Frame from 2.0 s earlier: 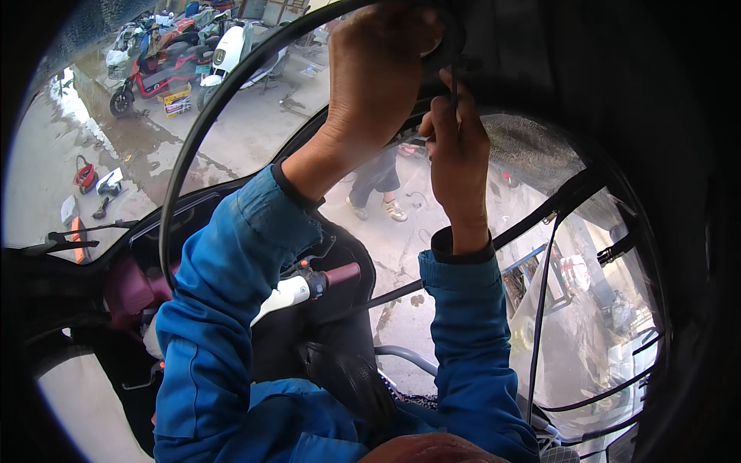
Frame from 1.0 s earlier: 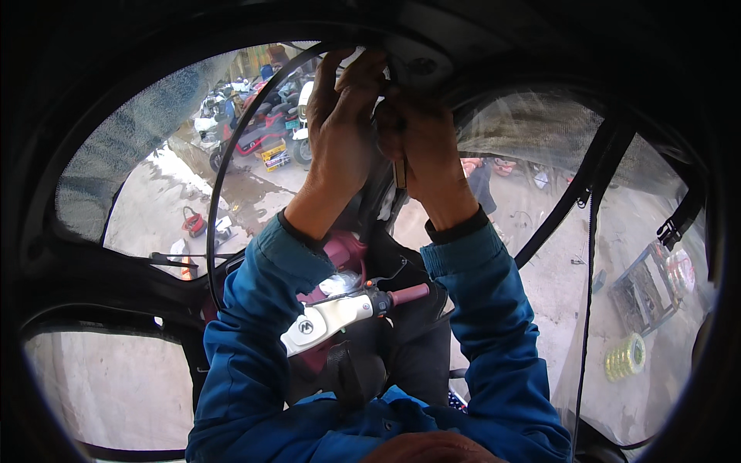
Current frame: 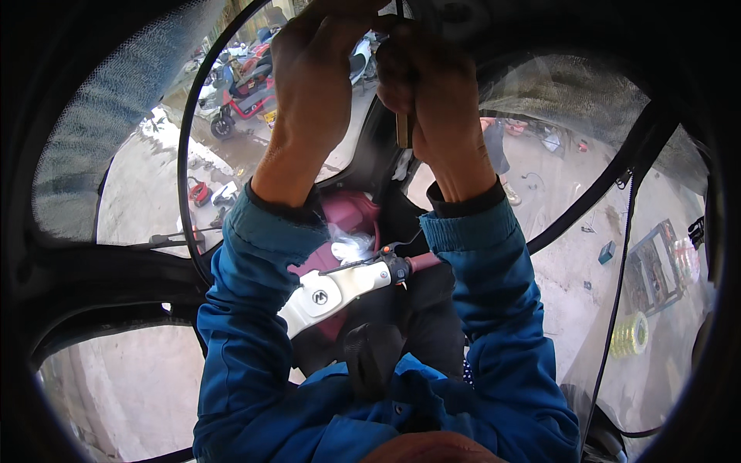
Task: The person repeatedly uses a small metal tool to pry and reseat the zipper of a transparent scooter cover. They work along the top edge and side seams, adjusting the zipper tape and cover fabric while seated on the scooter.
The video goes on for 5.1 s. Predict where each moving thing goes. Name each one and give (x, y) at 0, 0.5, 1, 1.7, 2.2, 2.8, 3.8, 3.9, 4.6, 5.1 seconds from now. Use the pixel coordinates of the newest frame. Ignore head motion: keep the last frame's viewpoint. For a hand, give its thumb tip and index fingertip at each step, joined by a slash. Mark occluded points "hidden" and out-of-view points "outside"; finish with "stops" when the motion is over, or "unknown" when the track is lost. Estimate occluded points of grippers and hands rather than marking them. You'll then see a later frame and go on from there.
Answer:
small metal pry tool: (402, 83) (416, 101) (403, 106) (418, 106) (457, 176) (466, 285) (450, 309) (441, 318) (429, 329) (429, 326)
black rubber seal strip: (201, 75) (216, 68) (228, 55) (243, 35) (217, 94) (310, 179) stops
left hand: (351, 19)/outside (388, 48)/outside (398, 52)/outside (418, 57)/outside (429, 62)/outside (411, 58)/(393, 14) (225, 254)/(234, 258) (242, 264)/(249, 269) (274, 298)/(268, 302) (276, 297)/(270, 298)
right hand: (406, 27)/(380, 35) (422, 52)/(412, 60) (422, 51)/(408, 62) (427, 58)/(418, 65) (462, 120)/(438, 121) (454, 272)/(443, 273) (448, 312)/(446, 306) (444, 321)/(442, 316) (435, 334)/(432, 330) (434, 330)/(431, 326)

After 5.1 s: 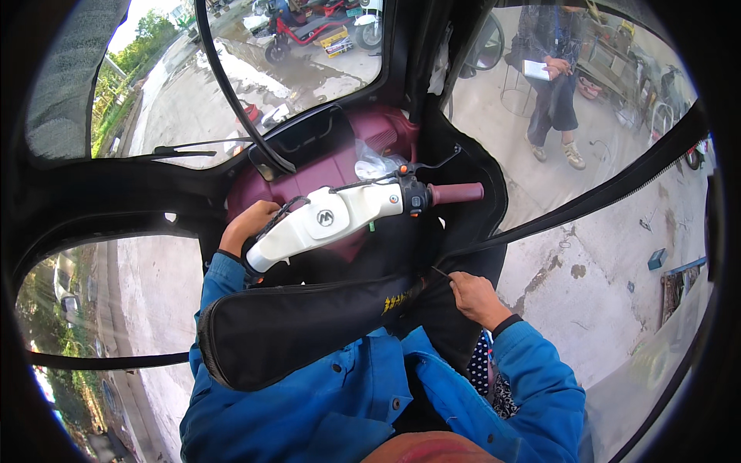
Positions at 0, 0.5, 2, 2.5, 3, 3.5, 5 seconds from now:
small metal pry tool: (449, 278) (447, 276) (448, 276) (445, 277) (440, 229) (429, 158) (367, 89)
left hand: (285, 215)/(281, 215) (282, 215)/(280, 215) (282, 213)/(281, 213) (286, 207)/(287, 202) (374, 106)/(379, 76) (391, 59)/(387, 25) (375, 47)/(383, 35)
right hand: (454, 284)/(452, 278) (451, 281)/(451, 276) (452, 280)/(452, 277) (448, 280)/(448, 277) (441, 215)/(425, 219) (434, 134)/(416, 140) (388, 40)/(372, 42)

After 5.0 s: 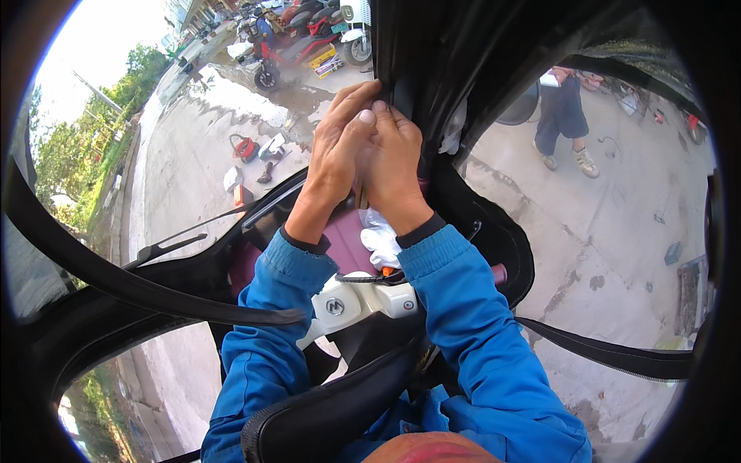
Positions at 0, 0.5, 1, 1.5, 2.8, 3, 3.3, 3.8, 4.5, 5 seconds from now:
small metal pry tool: (364, 174) (383, 178) (369, 181) (381, 183) (381, 183) (382, 190) (380, 190) (381, 179) (486, 352) (454, 359)
left hand: (367, 119)/(375, 90) (375, 124)/(374, 99) (373, 121)/(372, 93) (377, 125)/(370, 98) (381, 136)/(375, 103) (378, 132)/(370, 108) (382, 131)/(375, 106) (369, 132)/(376, 106) (384, 135)/(378, 107) (379, 204)/(375, 178)
right hand: (383, 97)/(362, 105) (384, 114)/(366, 117) (378, 110)/(357, 110) (377, 121)/(358, 123) (380, 121)/(363, 132) (377, 126)/(361, 135) (379, 121)/(362, 124) (382, 119)/(369, 128) (486, 328)/(470, 333) (450, 362)/(441, 362)

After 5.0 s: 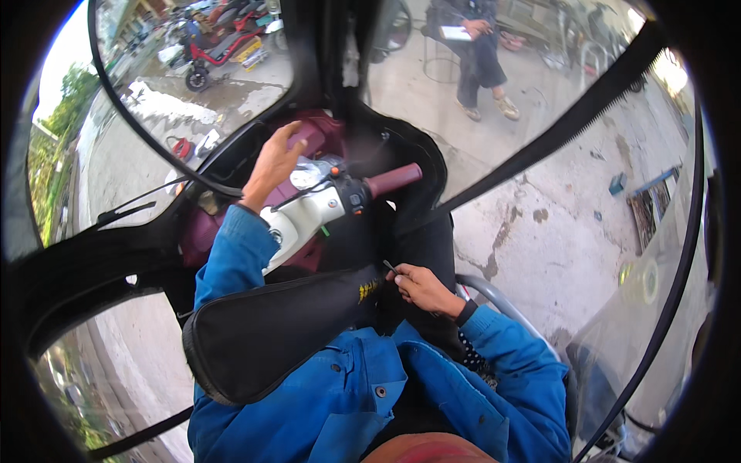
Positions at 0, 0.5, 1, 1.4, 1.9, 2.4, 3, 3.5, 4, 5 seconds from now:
small metal pry tool: (399, 275) (404, 284) (393, 293) (389, 295) (394, 288) (400, 285) (395, 284) (395, 285) (407, 285) (409, 283)
left hand: (301, 140)/(296, 122) (315, 157)/(317, 151) (310, 167)/(312, 163) (308, 165)/(311, 161) (296, 151)/(300, 149) (316, 162)/(319, 162) (290, 155)/(297, 158) (288, 163)/(298, 166) (295, 162)/(306, 164) (300, 161)/(303, 172)
right hand: (396, 279)/(388, 282) (410, 291)/(405, 287) (406, 304)/(404, 296) (404, 306)/(402, 296) (409, 297)/(406, 290) (407, 291)/(407, 286) (409, 295)/(406, 288) (410, 295)/(407, 287) (410, 289)/(413, 285) (411, 286)/(410, 282)

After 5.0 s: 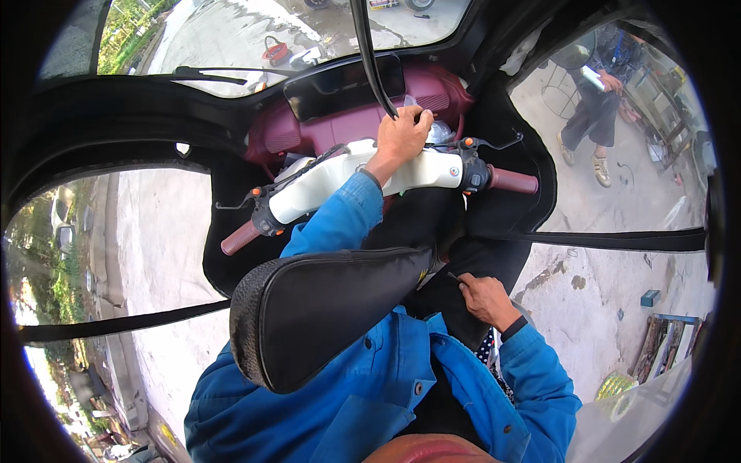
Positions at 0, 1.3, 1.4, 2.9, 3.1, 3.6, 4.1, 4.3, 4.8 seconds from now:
small metal pry tool: (462, 281) (451, 276) stops
left hand: (426, 113)/(421, 125) (420, 119)/(404, 133) (418, 118)/(403, 132) (409, 112)/(406, 117) (406, 111)/(402, 118) (413, 115)/(406, 122) stops

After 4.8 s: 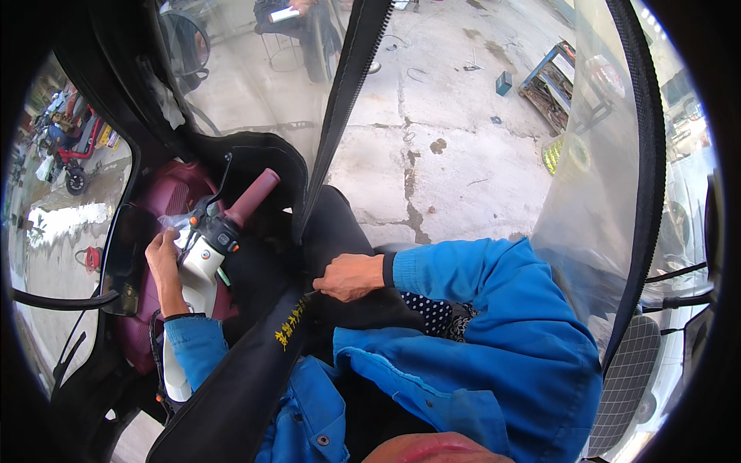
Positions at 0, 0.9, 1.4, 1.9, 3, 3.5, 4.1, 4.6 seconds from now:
small metal pry tool: (316, 289) (312, 295) (312, 293) (313, 291) (321, 281) stops
left hand: (171, 229)/(177, 236) (170, 228)/(177, 238) (170, 228)/(178, 237) (170, 228)/(178, 238) (148, 222)/(149, 217) unknown

